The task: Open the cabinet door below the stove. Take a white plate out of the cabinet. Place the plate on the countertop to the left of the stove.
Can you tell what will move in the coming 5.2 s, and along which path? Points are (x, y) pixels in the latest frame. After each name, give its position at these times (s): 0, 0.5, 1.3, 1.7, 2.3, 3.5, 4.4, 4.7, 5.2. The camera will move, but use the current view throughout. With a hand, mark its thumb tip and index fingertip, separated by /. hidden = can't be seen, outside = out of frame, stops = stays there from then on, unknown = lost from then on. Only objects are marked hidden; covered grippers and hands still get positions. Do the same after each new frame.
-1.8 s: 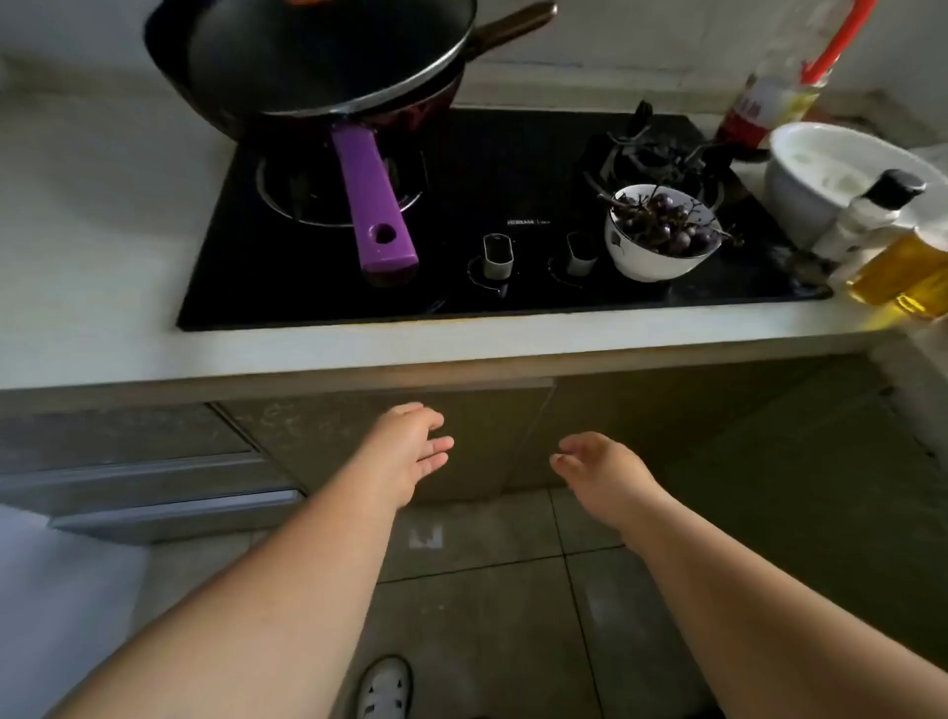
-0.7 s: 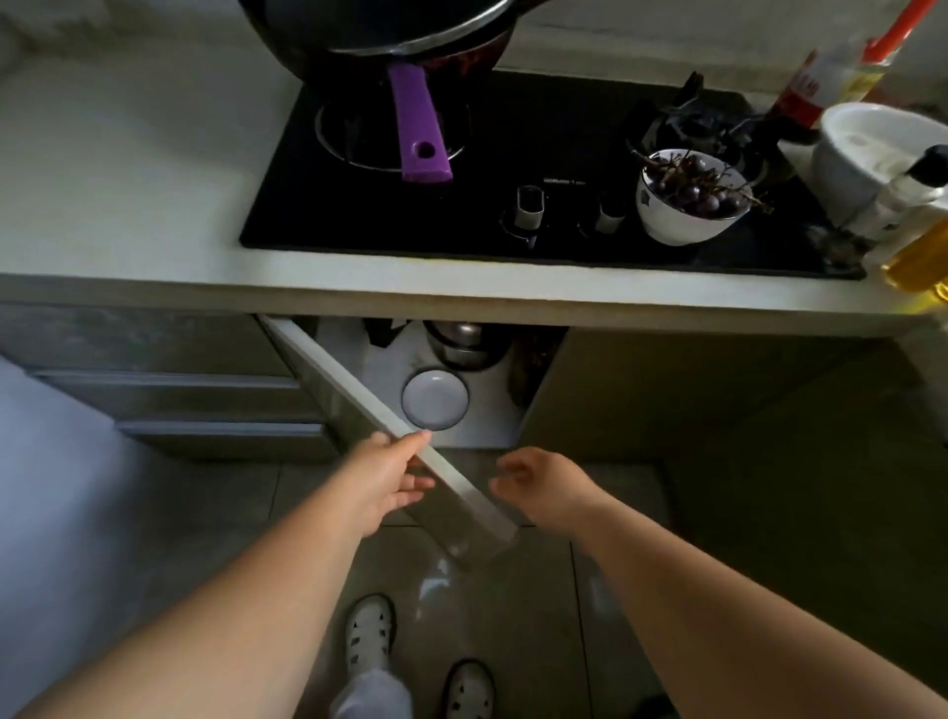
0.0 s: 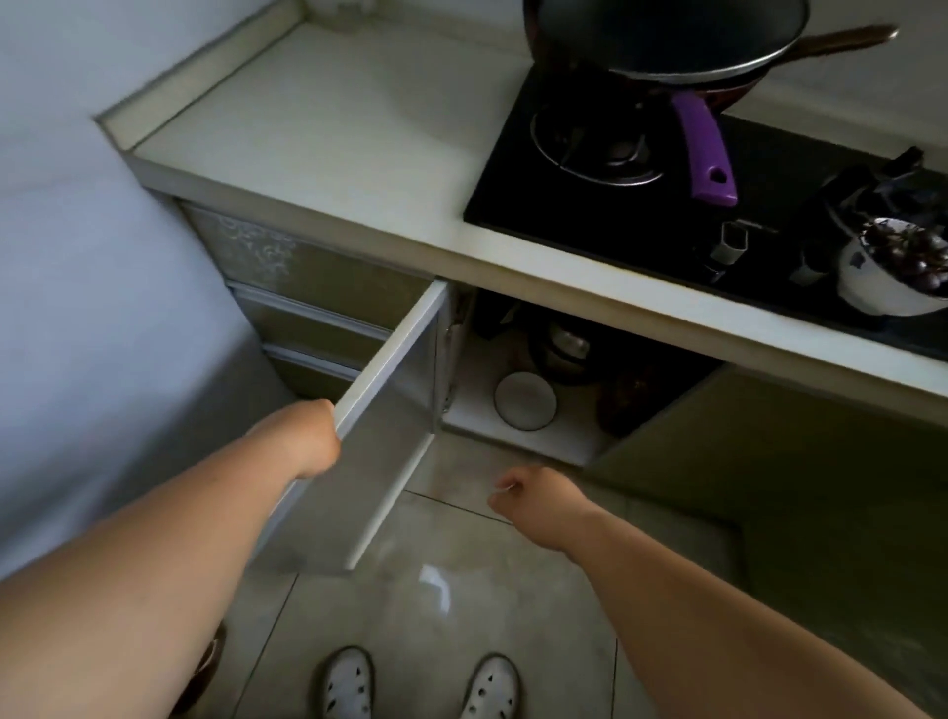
olive cabinet door with silver edge: (355, 457) (379, 451) (323, 401) stops
white plate with dark rim: (526, 400) (526, 400) (526, 400) (526, 400) (524, 402) (525, 424) (446, 278) (402, 171) (391, 113)
left hand: (324, 435)/(322, 424) (395, 391)/(395, 356) (474, 449)/(477, 446) (472, 454)/(473, 451) (462, 454)/(464, 451) (474, 421)/(485, 409) (360, 279)/(373, 253) (318, 160)/(331, 139) (325, 110)/(344, 85)
right hand: (490, 492)/(493, 482) (524, 463)/(523, 454) (544, 452)/(549, 449) (535, 448)/(541, 444) (529, 431)/(529, 424) (579, 444)/(567, 428) (542, 284)/(521, 285) (473, 178)/(462, 173) (428, 117)/(434, 120)

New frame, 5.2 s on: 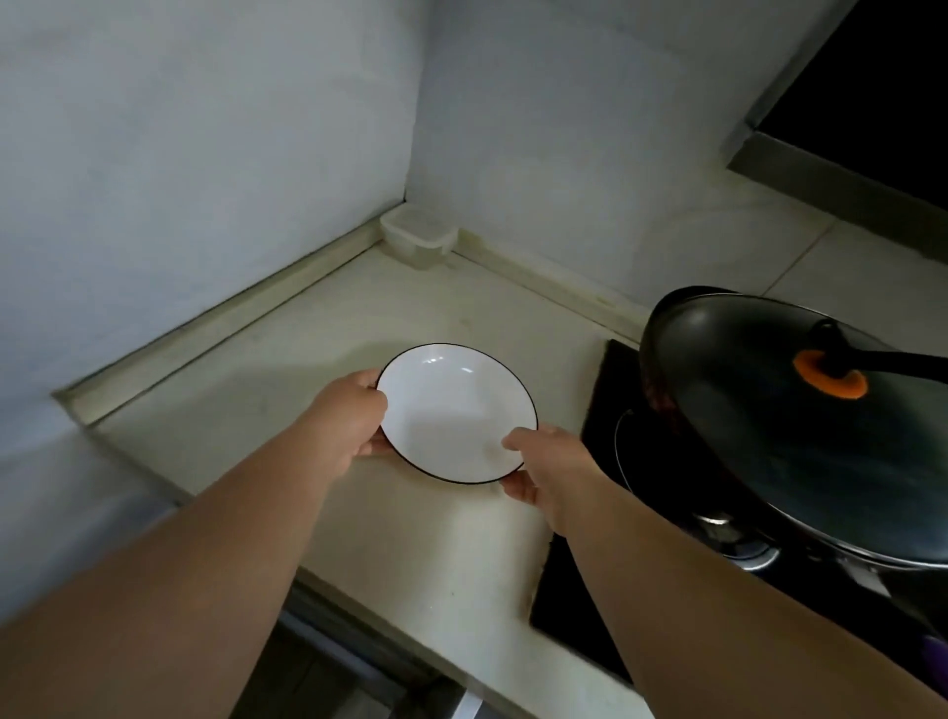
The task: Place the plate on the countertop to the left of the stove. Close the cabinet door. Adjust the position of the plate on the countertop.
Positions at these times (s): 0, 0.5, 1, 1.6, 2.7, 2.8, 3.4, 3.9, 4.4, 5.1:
olive cabinet door with silver edge: (470, 707) (470, 707) (470, 707) outside outside outside outside outside (519, 643) (519, 643)
white plate with dark rim: (455, 412) (464, 386) stops
left hand: (375, 410)/(406, 378) (391, 385)/(405, 356) (346, 496)/(353, 476) outside outside outside outside outside outside (339, 576)/(370, 572)
right hand: (502, 440)/(507, 438) (502, 420)/(504, 404) (523, 593)/(511, 571) outside outside outside outside outside outside (555, 659)/(541, 643)

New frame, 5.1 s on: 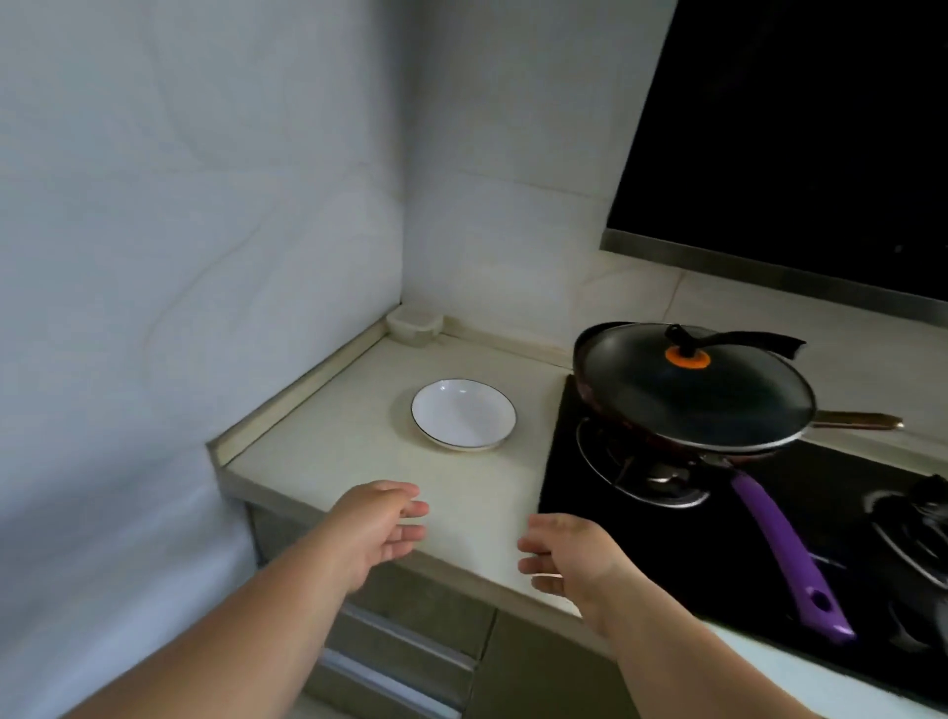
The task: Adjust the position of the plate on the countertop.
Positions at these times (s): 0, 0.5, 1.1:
left hand: (403, 495)/(420, 491) (385, 399)/(394, 396) (410, 405)/(423, 403)
right hand: (534, 529)/(526, 525) (500, 446)/(509, 440) (513, 430)/(505, 428)

